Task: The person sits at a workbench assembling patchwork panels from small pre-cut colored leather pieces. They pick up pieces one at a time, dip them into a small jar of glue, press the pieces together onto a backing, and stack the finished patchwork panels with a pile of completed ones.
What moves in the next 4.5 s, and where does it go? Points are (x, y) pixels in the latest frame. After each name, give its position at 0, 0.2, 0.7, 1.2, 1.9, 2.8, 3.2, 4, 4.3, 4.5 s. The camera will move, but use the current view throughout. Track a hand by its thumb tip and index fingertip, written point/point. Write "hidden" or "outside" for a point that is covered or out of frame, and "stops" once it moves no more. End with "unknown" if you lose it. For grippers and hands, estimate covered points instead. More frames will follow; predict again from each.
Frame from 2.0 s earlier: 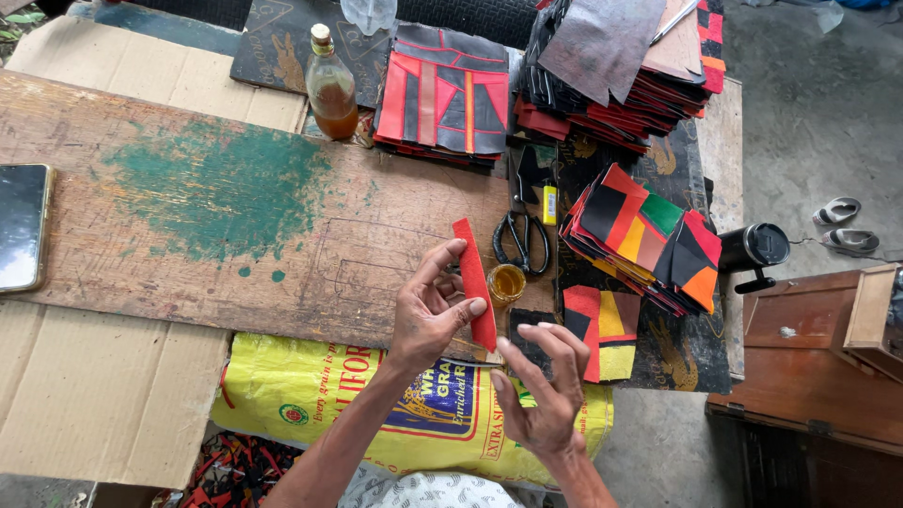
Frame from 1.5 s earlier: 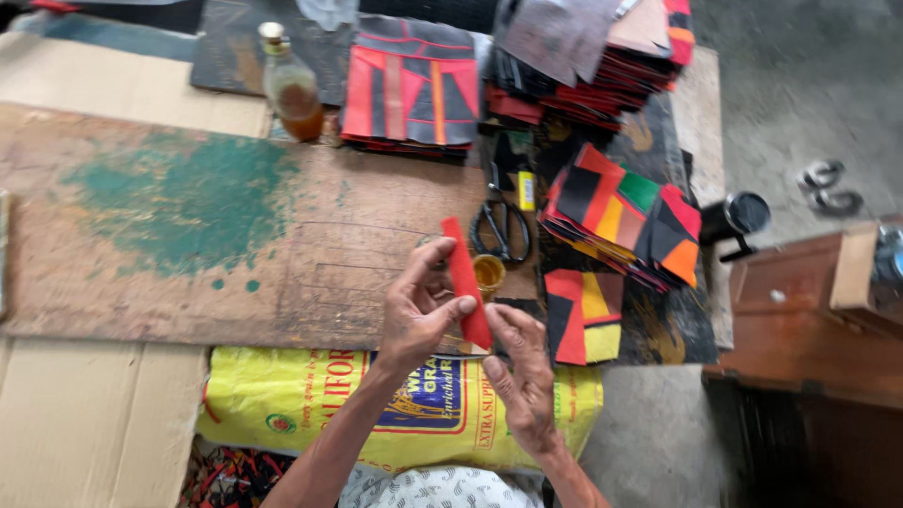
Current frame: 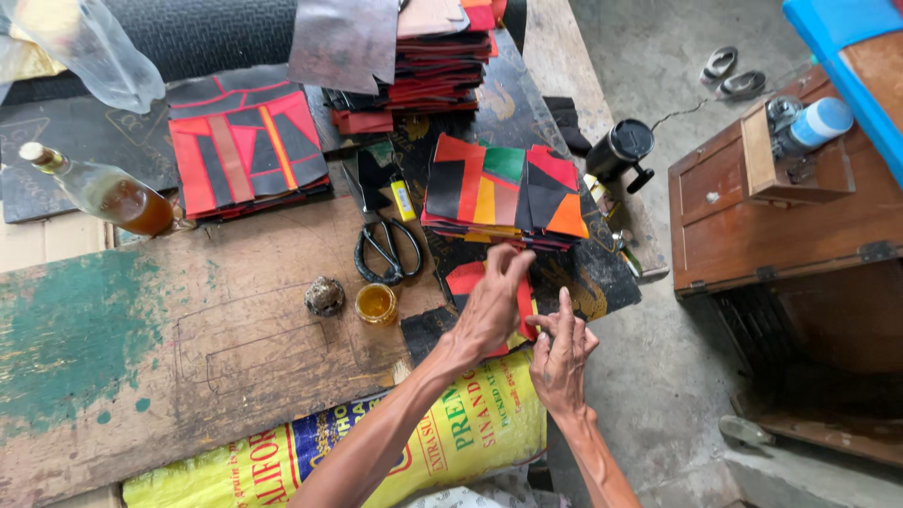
red, black and orange leather patch: (555, 193) (555, 193) (550, 190) (550, 193) (552, 179) (314, 352) (322, 381) (346, 373) (363, 370) (363, 368)
left hand: (510, 298)/(527, 253) (508, 318)/(529, 265) (487, 308)/(504, 272) (484, 308)/(496, 274) (478, 308)/(491, 274) (266, 373)/(214, 321) (267, 403)/(253, 351) (290, 398)/(278, 341) (310, 398)/(294, 341) (312, 399)/(293, 339)
right hand: (541, 335)/(564, 290) (552, 315)/(575, 275) (551, 230)/(565, 173) (542, 232)/(558, 176) (564, 200)/(566, 161) (395, 329)/(359, 315) (369, 319)/(342, 317) (369, 322)/(350, 335) (341, 353)/(333, 317) (342, 352)/(335, 316)

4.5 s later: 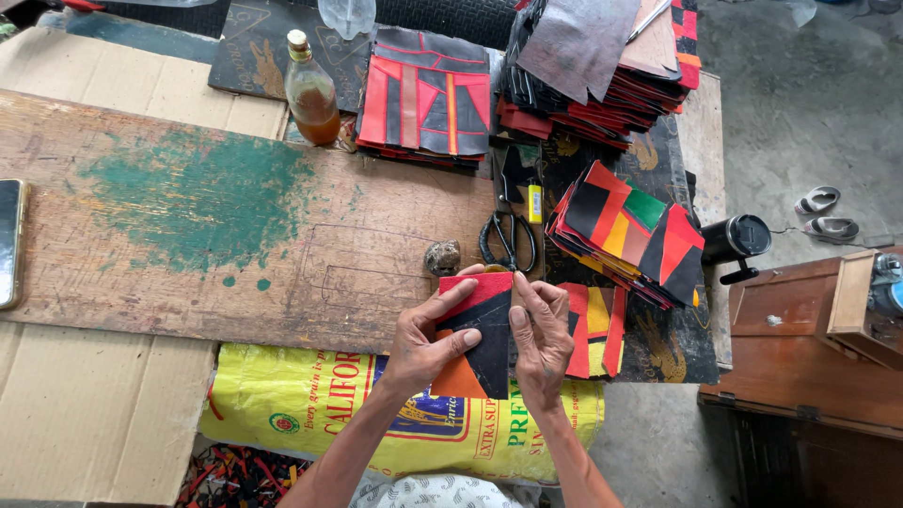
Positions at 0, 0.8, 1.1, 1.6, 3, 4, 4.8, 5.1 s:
red, black and orange leather patch: (474, 334) (474, 329) (468, 321) (466, 306) (464, 289) (562, 298) (609, 332) (603, 326)
left hand: (480, 339)/(477, 281) (478, 332)/(475, 276) (475, 324)/(469, 266) (475, 310)/(464, 253) (471, 290)/(454, 235) (572, 302)/(571, 253) (623, 323)/(629, 285) (604, 319)/(608, 278)
right hand: (513, 310)/(520, 277) (510, 321)/(514, 290) (506, 337)/(509, 313) (506, 347)/(506, 316) (520, 356)/(514, 315) (600, 388)/(606, 355) (645, 344)/(680, 315) (635, 345)/(677, 312)

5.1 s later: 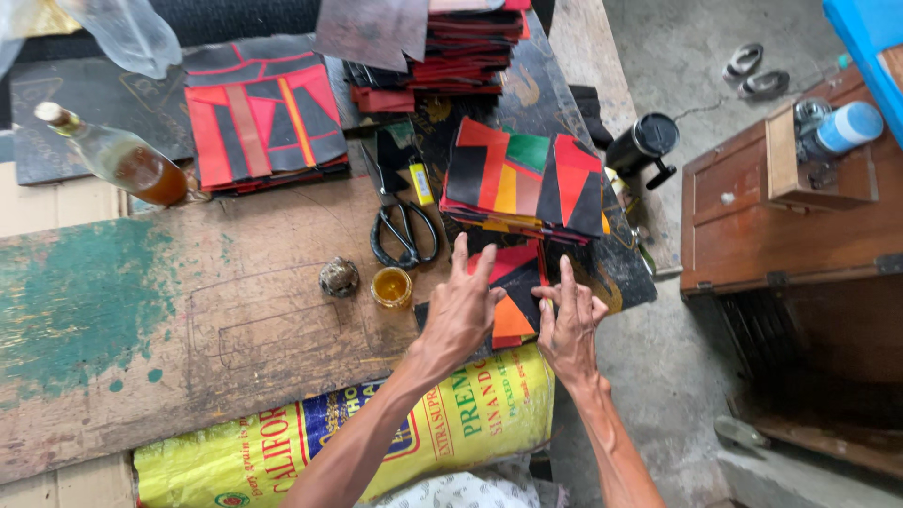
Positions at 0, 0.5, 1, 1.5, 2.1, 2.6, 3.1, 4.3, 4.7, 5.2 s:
square multicolored patchwork panel: (497, 169) (497, 169) (495, 163) (498, 148) (422, 258) (354, 284) (280, 331) (299, 329) (318, 323) (317, 317)
left hand: (496, 292)/(487, 249) (520, 215)/(530, 171) (528, 204)/(532, 186) (508, 134)/(518, 101) (386, 236)/(383, 194) (336, 357)/(322, 311) (250, 369)/(232, 338) (275, 369)/(265, 341) (293, 362)/(278, 326) (297, 354)/(282, 322)
right hand: (542, 303)/(567, 259) (568, 224)/(581, 185) (555, 205)/(569, 166) (528, 212)/(566, 156) (440, 266)/(485, 181) (373, 275)/(404, 210) (399, 306)/(372, 300) (363, 304)/(346, 308) (329, 306)/(326, 266) (334, 330)/(327, 297)

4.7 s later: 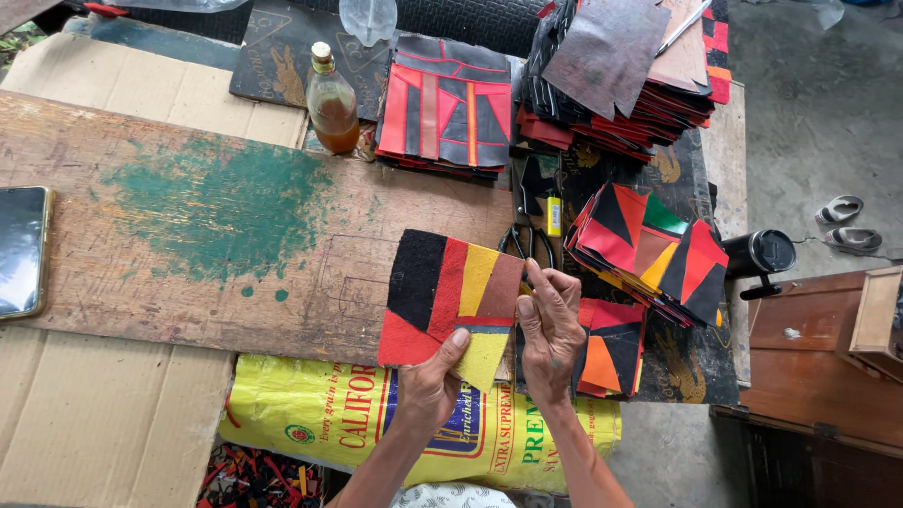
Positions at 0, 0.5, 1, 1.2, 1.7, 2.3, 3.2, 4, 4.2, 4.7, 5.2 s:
square multicolored patchwork panel: (451, 306) (452, 301) (448, 298) (450, 297) (450, 296) (436, 287) (448, 283) (438, 279) (442, 281) (428, 278) (402, 287)
left hand: (462, 335)/(451, 298) (466, 329)/(454, 296) (462, 330)/(450, 298) (463, 331)/(452, 297) (462, 327)/(452, 297) (455, 325)/(438, 291) (475, 323)/(463, 292) (466, 315)/(458, 294) (470, 321)/(460, 294) (462, 312)/(453, 295) (440, 318)/(428, 305)
right hand: (518, 299)/(532, 264) (519, 322)/(525, 291) (509, 352)/(518, 315) (513, 353)/(522, 319) (513, 358)/(518, 319) (538, 326)/(523, 315) (517, 347)/(522, 310) (523, 366)/(528, 322) (512, 365)/(515, 294) (501, 377)/(504, 328) (491, 373)/(488, 338)

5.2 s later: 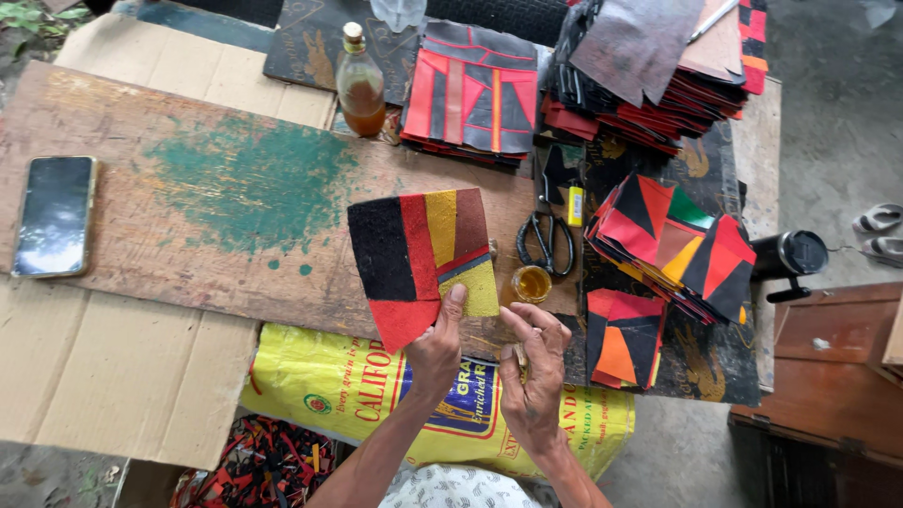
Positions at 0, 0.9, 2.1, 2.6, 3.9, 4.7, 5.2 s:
square multicolored patchwork panel: (422, 262) (365, 239) stops
black leather triangle: (700, 264) (700, 264) (745, 245) (739, 255) (463, 289) (475, 312) (499, 330)
left hand: (458, 290)/(447, 278) (373, 259)/(373, 249) (726, 264)/(705, 242) (737, 254)/(713, 254) (450, 307)/(457, 279) (474, 326)/(486, 281) (494, 342)/(509, 284)
right hand: (506, 347)/(505, 312) (578, 356)/(571, 330) (738, 286)/(784, 253) (738, 286)/(781, 255) (569, 303)/(543, 287) (559, 305)/(536, 294) (537, 299)/(543, 272)

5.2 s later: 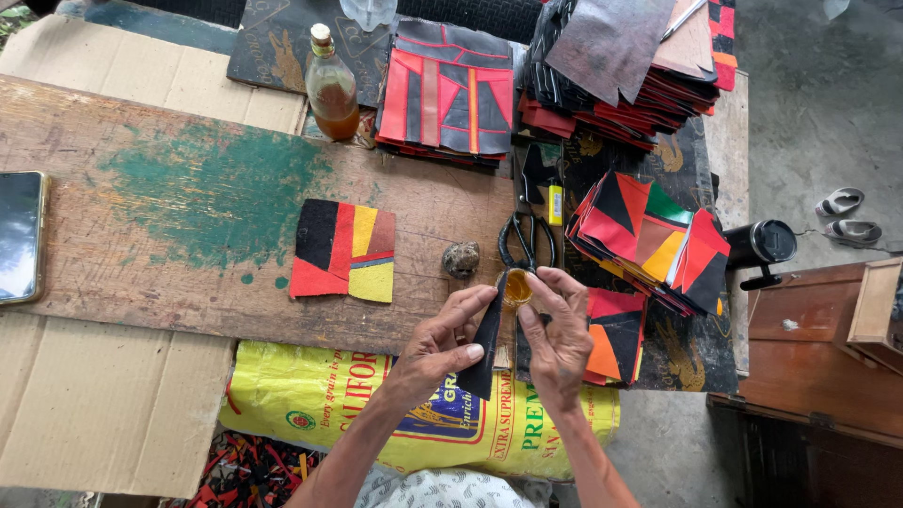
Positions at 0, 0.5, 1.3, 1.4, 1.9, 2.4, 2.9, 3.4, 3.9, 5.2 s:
black leather triangle: (485, 346) (494, 349) (492, 338) (489, 334) (491, 321) (486, 306) (480, 295) (476, 284) (454, 279) (492, 318)
left hand: (481, 355)/(494, 293) (491, 358)/(504, 297) (491, 342)/(497, 282) (490, 340)/(493, 279) (492, 331)/(490, 268) (488, 316)/(480, 254) (483, 307)/(472, 244) (479, 296)/(464, 234) (450, 293)/(445, 279) (489, 313)/(470, 258)
right hand: (523, 309)/(527, 281) (517, 310)/(524, 277) (526, 335)/(517, 308) (529, 341)/(513, 336) (513, 346)/(505, 313) (520, 348)/(509, 328) (527, 351)/(504, 345) (517, 353)/(498, 334) (541, 306)/(524, 300) (533, 326)/(545, 293)

